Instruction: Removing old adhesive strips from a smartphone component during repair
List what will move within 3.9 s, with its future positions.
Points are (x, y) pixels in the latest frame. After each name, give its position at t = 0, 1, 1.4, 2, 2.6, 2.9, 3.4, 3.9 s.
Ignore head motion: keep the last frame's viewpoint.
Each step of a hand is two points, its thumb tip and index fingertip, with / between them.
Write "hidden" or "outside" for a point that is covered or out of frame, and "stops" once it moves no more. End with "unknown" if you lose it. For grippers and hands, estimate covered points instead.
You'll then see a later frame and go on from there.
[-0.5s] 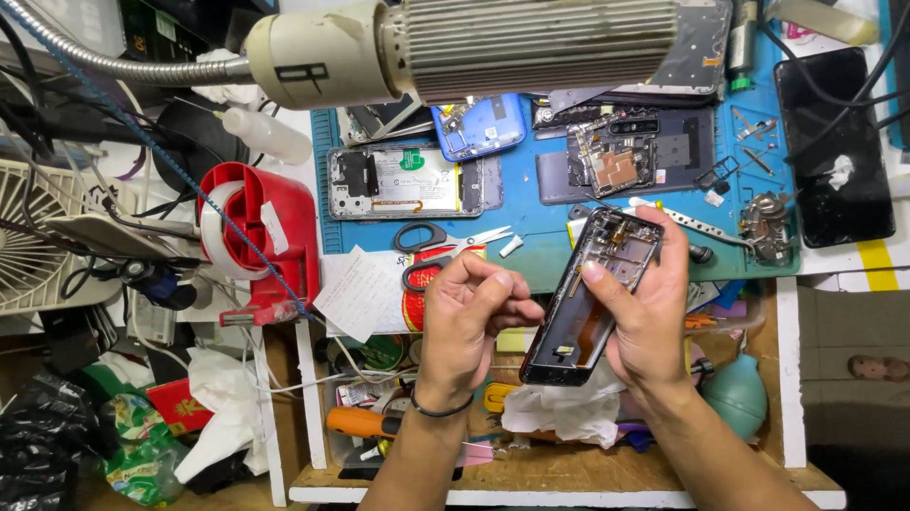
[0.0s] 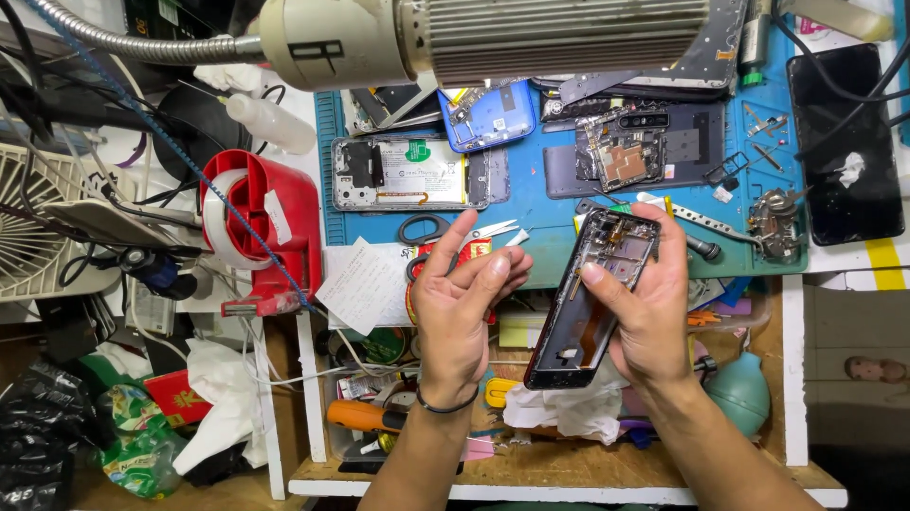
left hand: (505, 264)/(471, 217) (491, 268)/(465, 230) (501, 276)/(498, 258) (516, 286)/(513, 272) (526, 289)/(518, 272) stops

